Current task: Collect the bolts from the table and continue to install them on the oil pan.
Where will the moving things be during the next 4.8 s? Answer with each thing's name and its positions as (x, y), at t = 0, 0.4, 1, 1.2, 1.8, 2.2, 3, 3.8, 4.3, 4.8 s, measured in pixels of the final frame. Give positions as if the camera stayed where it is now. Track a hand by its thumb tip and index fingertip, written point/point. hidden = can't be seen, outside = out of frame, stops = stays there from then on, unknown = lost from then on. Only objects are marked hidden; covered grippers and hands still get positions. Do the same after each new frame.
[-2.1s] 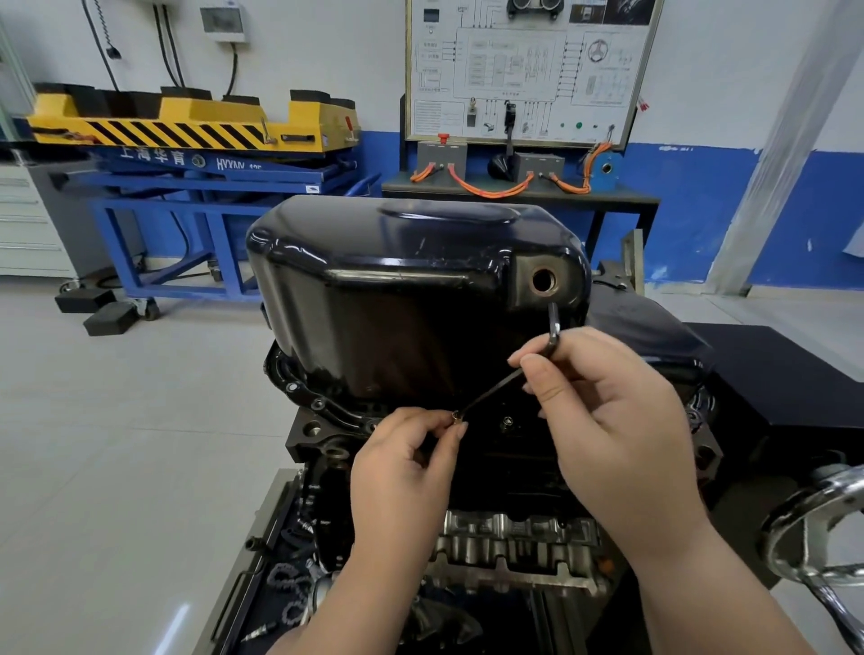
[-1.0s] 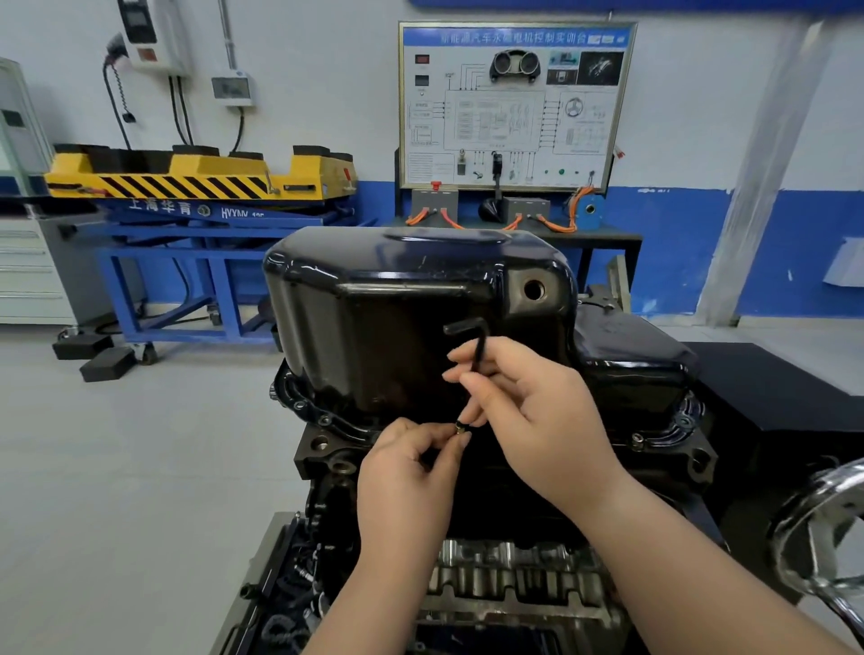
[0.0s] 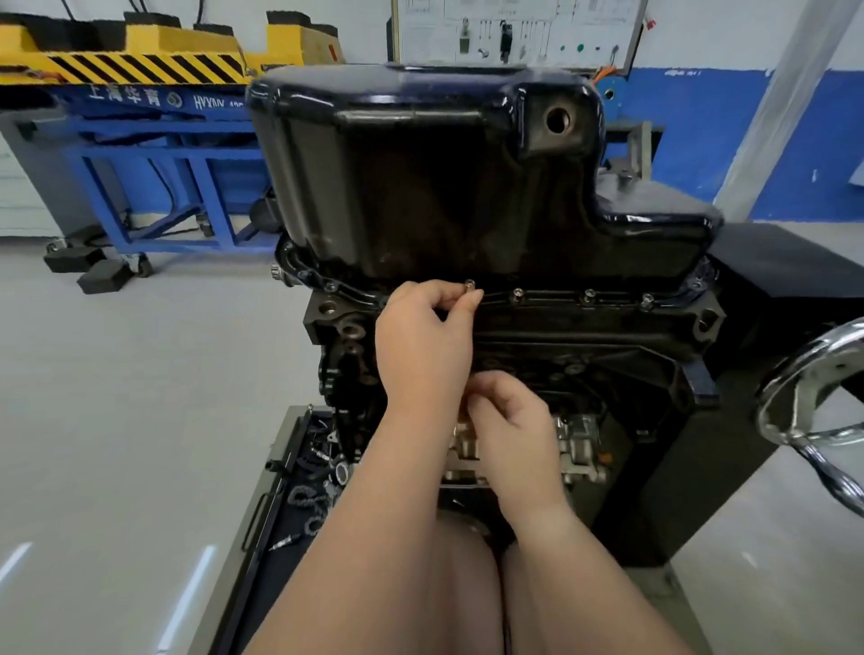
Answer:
black L-shaped hex key: (488, 577) outside (507, 561) (619, 336) (531, 215) (495, 200) (489, 205) (476, 196) (481, 197) (480, 210)
left hand: (473, 284)/(468, 286) (472, 283)/(466, 283) (472, 285)/(469, 287) (474, 285)/(468, 288) (475, 288)/(470, 288) (477, 287)/(472, 285) (475, 269)/(476, 262) (489, 254)/(478, 263) (494, 254)/(481, 259) (490, 254)/(491, 264)
right hand: (470, 398)/(445, 392) (514, 637)/(492, 638) (501, 547)/(498, 543) (589, 342)/(573, 333) (512, 213)/(498, 220) (465, 209)/(482, 229) (470, 222)/(462, 222) (463, 185)/(459, 177) (452, 211)/(456, 212) (463, 212)/(448, 202)

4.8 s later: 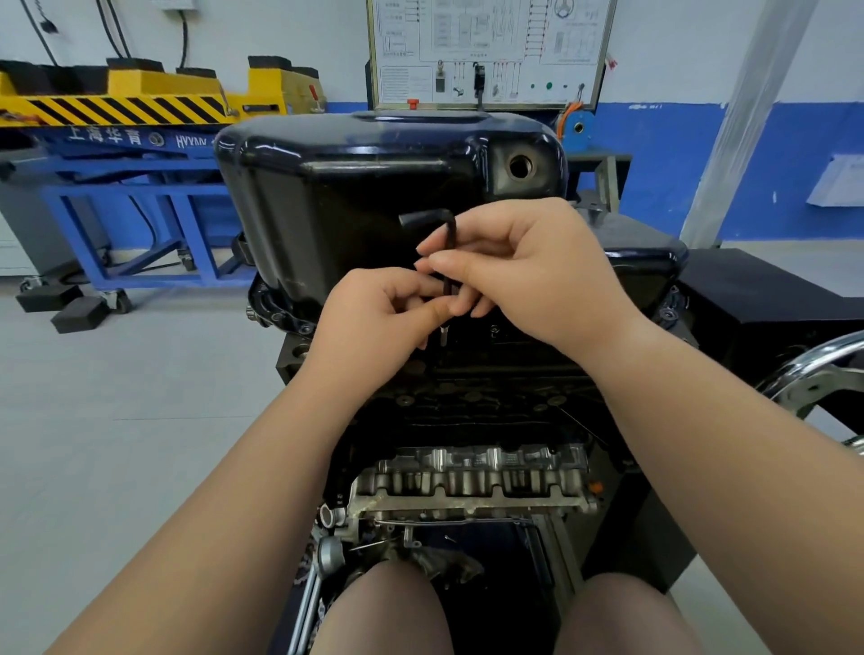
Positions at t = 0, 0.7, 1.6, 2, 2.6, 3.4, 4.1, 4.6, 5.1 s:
right hand: (433, 256)/(418, 247) (424, 258)/(451, 257) (428, 264)/(451, 257) (432, 261)/(439, 255) (430, 259)/(428, 259) (428, 269)/(442, 262) (435, 273)/(415, 255) stops

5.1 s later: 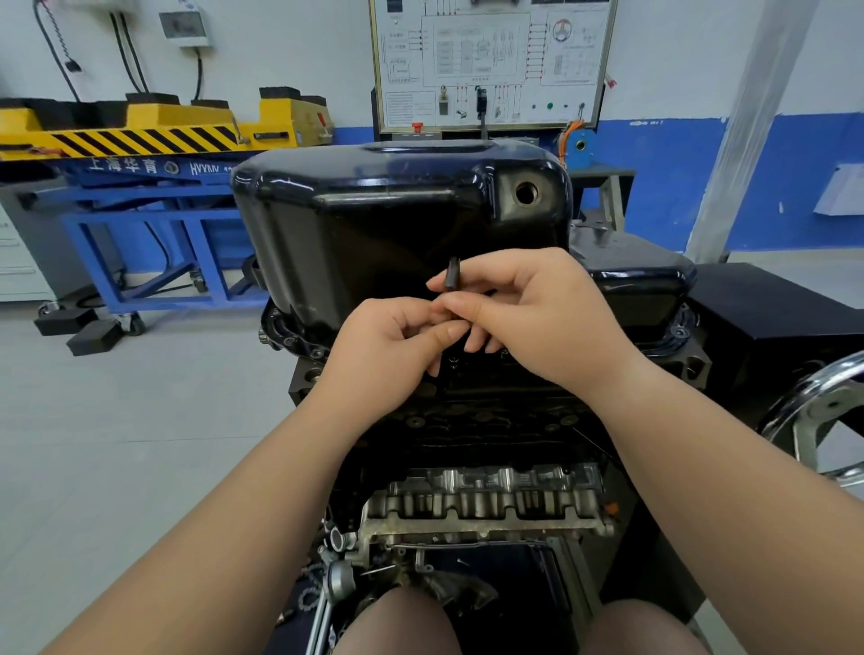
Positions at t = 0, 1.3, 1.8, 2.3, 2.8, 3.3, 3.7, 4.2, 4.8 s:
black L-shaped hex key: (452, 284) hidden hidden (407, 224) (409, 417) (411, 422) (411, 392) (478, 380) (512, 381)
small silver socket bolt: hidden hidden hidden hidden (377, 428) (376, 414) (375, 403) (348, 341) (357, 349)
left hand: (459, 318)/(468, 342) (479, 322)/(470, 349) (471, 320)/(470, 347) (352, 327)/(387, 342) (336, 337)/(396, 361) (365, 368)/(393, 384) (392, 406)/(391, 395) (365, 345)/(358, 341) (370, 347)/(361, 352)
right hand: (445, 296)/(427, 286) (413, 246)/(494, 289) (435, 226)/(494, 282) (396, 222)/(406, 269) (364, 447)/(343, 391) (369, 418)/(361, 420) (373, 397)/(361, 402) (502, 308)/(440, 357) (548, 322)/(483, 368)

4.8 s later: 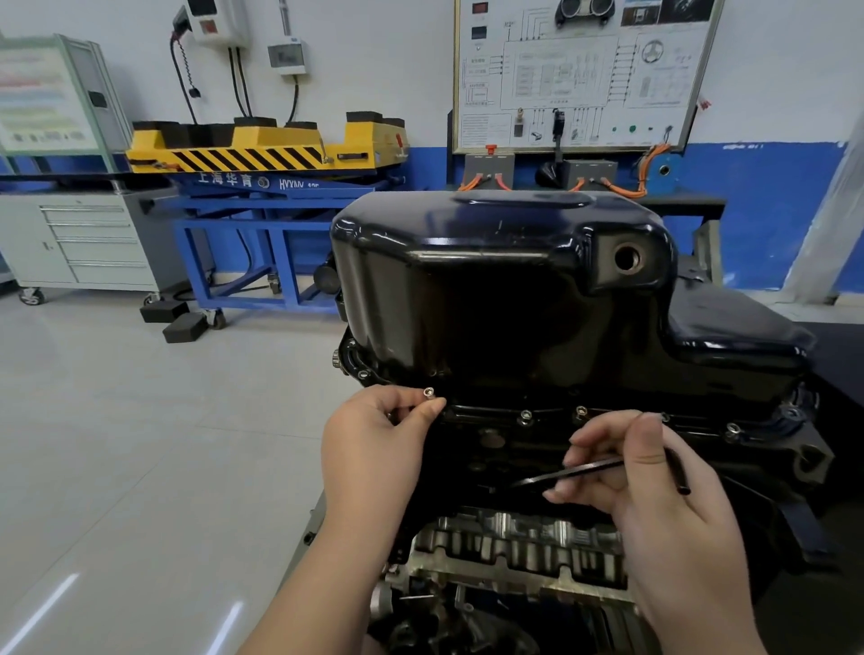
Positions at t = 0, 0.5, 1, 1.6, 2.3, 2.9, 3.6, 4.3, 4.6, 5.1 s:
black L-shaped hex key: (601, 465) (585, 443) (511, 357) (482, 339) (442, 344) (447, 312) (439, 334) (433, 332) (438, 331) (440, 338)
small silver socket bolt: (429, 393) (436, 394) (444, 395) (446, 394) (446, 398) (443, 398) (433, 414) stops
left hand: (442, 391)/(435, 397) (445, 394)/(441, 399) (449, 397)/(444, 395) (450, 398)/(448, 400) (449, 399)/(447, 403) (456, 398)/(449, 400) (459, 378)/(445, 396) (453, 370)/(448, 380) (455, 371)/(435, 389) (456, 372)/(445, 377)
right hand: (652, 413)/(565, 439) (605, 446)/(575, 435) (509, 346)/(491, 346) (473, 326)/(460, 328) (434, 320)/(396, 276) (418, 323)/(428, 325) (415, 344)/(433, 346) (422, 350)/(403, 331) (415, 347)/(431, 349) (417, 348)/(439, 349)

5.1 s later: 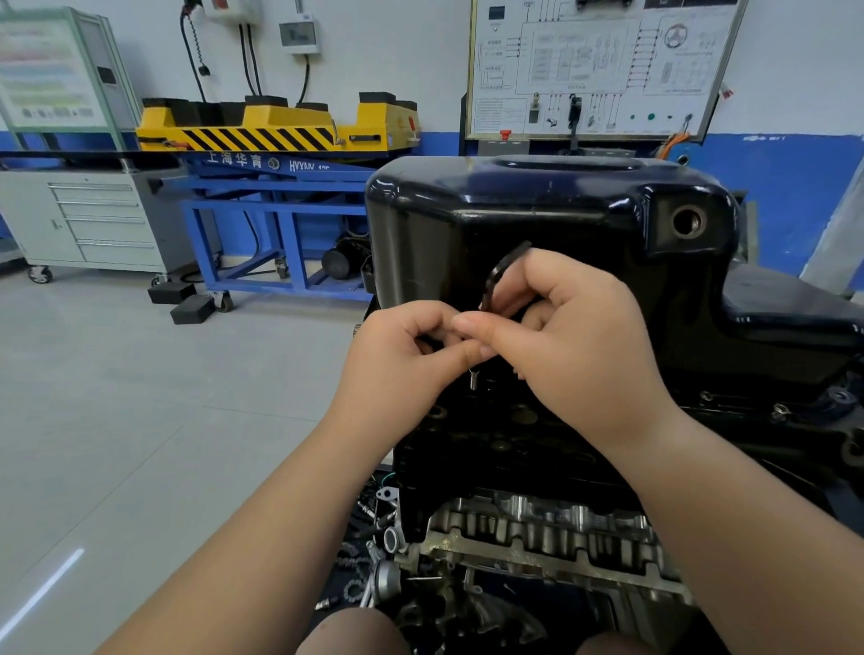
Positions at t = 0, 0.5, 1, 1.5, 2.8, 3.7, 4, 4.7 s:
right hand: (459, 312)/(483, 314) (461, 319)/(474, 313) (461, 313)/(467, 307) (463, 317)/(475, 314) (462, 321)/(466, 321) (479, 317)/(463, 311) (464, 332)/(444, 308) (468, 322)/(459, 315)

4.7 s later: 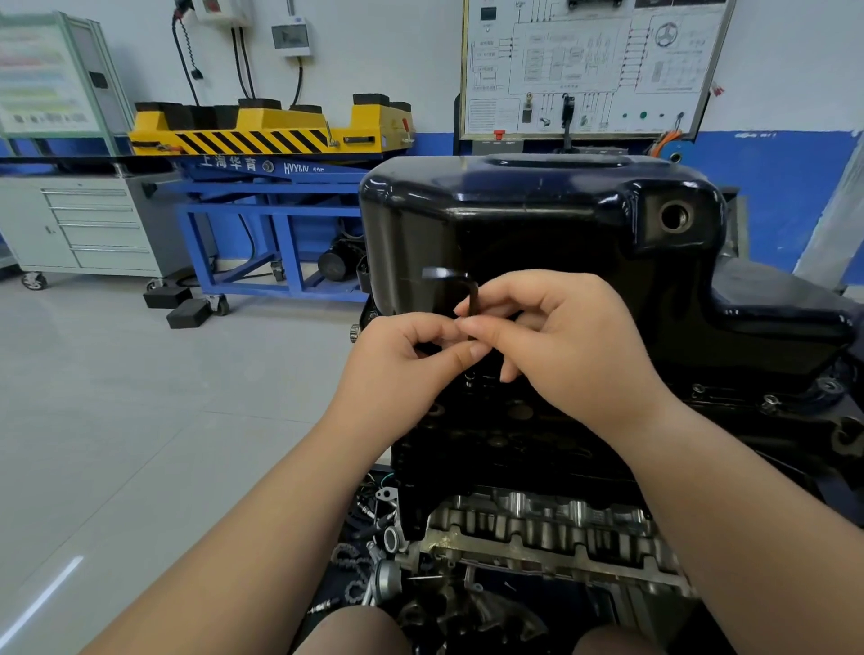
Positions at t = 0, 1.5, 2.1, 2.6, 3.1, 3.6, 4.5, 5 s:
black L-shaped hex key: (474, 308) (482, 306) (485, 316) (510, 301) (430, 455) (478, 425) (525, 390) (518, 382)
small silver socket bolt: hidden hidden hidden (405, 435) (391, 468) (420, 426) (404, 337) (404, 339)
left hand: (483, 344)/(487, 344) (483, 343)/(497, 346) (476, 351)/(481, 367) (384, 356)/(403, 373) (398, 396)/(412, 417) (428, 452)/(435, 401) (417, 343)/(408, 346) (412, 344)/(407, 347)
right hand: (462, 319)/(453, 311) (471, 320)/(453, 306) (471, 320)/(471, 327) (477, 312)/(460, 328) (387, 468)/(371, 421) (420, 428)/(408, 423) (519, 389)/(468, 390) (538, 371)/(498, 371)

